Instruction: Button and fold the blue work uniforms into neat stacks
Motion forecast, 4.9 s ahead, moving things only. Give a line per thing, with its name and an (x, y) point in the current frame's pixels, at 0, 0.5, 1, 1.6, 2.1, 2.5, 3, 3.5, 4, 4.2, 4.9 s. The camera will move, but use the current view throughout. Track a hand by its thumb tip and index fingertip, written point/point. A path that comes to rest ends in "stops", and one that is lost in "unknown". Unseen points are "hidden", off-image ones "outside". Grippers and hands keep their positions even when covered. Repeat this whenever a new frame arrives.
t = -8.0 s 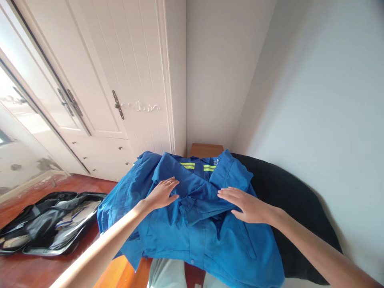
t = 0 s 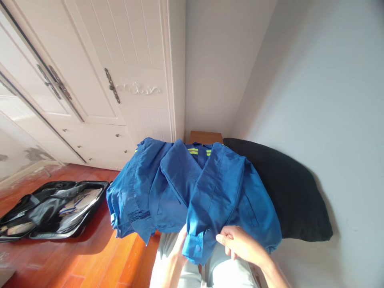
blue work jacket with yellow stripes: (207, 200) (209, 202) (211, 204) (204, 194) (200, 186) (200, 186) (201, 184) (207, 186) (210, 193) stops
right hand: (215, 234)/(224, 246) (227, 189)/(224, 185) (181, 163)/(175, 155) (179, 159)/(177, 155) (179, 140)/(181, 140) (179, 140)/(179, 140) (179, 143)/(180, 144) (201, 142)/(200, 136) (219, 149)/(219, 145) (230, 156)/(233, 152) (238, 148)/(236, 150)

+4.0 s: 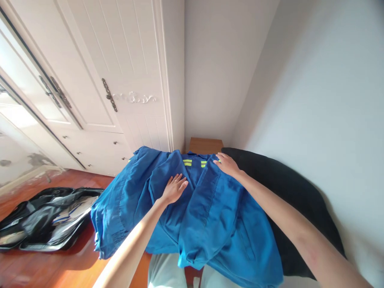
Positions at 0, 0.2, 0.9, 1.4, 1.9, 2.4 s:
left hand: (187, 183)/(187, 180) (195, 178)/(193, 177) (206, 185)/(200, 175) (197, 193)/(191, 181) stops
right hand: (216, 161)/(216, 156) (227, 169)/(231, 164) (236, 161)/(234, 162) (189, 156)/(191, 147) (184, 162)/(186, 157) (192, 160)/(197, 154)

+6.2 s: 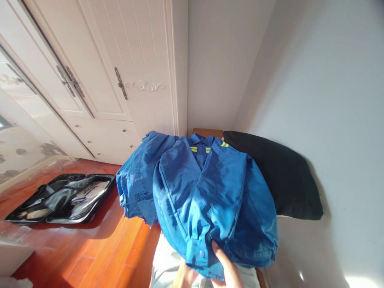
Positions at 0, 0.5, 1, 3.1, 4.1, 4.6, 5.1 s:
blue work jacket with yellow stripes: hidden (208, 197) (209, 194) (206, 189) (199, 163) (202, 164) (204, 169)

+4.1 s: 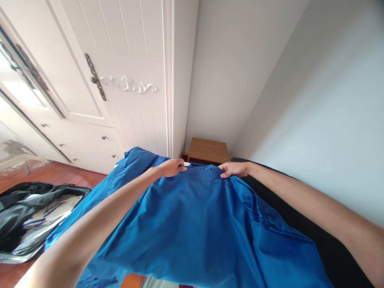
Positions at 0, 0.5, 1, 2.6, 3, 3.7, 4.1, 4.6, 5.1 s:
blue work jacket with yellow stripes: (198, 220) (201, 209) (204, 221) (203, 236) (207, 231) (213, 248) (211, 252) (219, 260) (218, 257)
left hand: (187, 167)/(183, 169) (190, 162)/(187, 164) (189, 168)/(185, 172) (154, 203)/(147, 190) (151, 196)/(145, 195) (91, 286)/outside (126, 278)/(123, 280) (111, 270)/(120, 257) (108, 272)/(106, 265)
right hand: (224, 178)/(215, 176) (216, 173)/(215, 174) (214, 177)/(219, 178) (262, 221)/(252, 183) (283, 192)/(280, 182) (320, 269)/(323, 258) outside outside outside

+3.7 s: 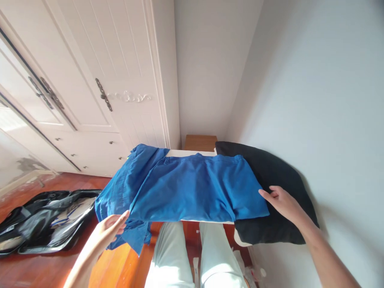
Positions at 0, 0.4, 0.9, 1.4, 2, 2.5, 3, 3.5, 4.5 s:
blue work jacket with yellow stripes: (198, 188) (197, 189) (201, 191) (202, 192) (202, 193) (202, 195) (201, 194) (200, 195) (200, 190)
left hand: (130, 212)/(127, 218) (149, 208)/(147, 213) (139, 207)/(143, 205) (137, 211)/(135, 208) (153, 212)/(156, 206) (154, 215)/(163, 220) (175, 179)/(175, 175) (175, 187)/(179, 183) (181, 192)/(181, 184)
right hand: (258, 188)/(265, 187) (247, 205)/(256, 205) (264, 201)/(270, 205) (261, 199)/(265, 203) (169, 175)/(170, 164) (167, 168)/(170, 161) (182, 161)/(182, 157) (197, 162)/(198, 163) (191, 160)/(191, 156)

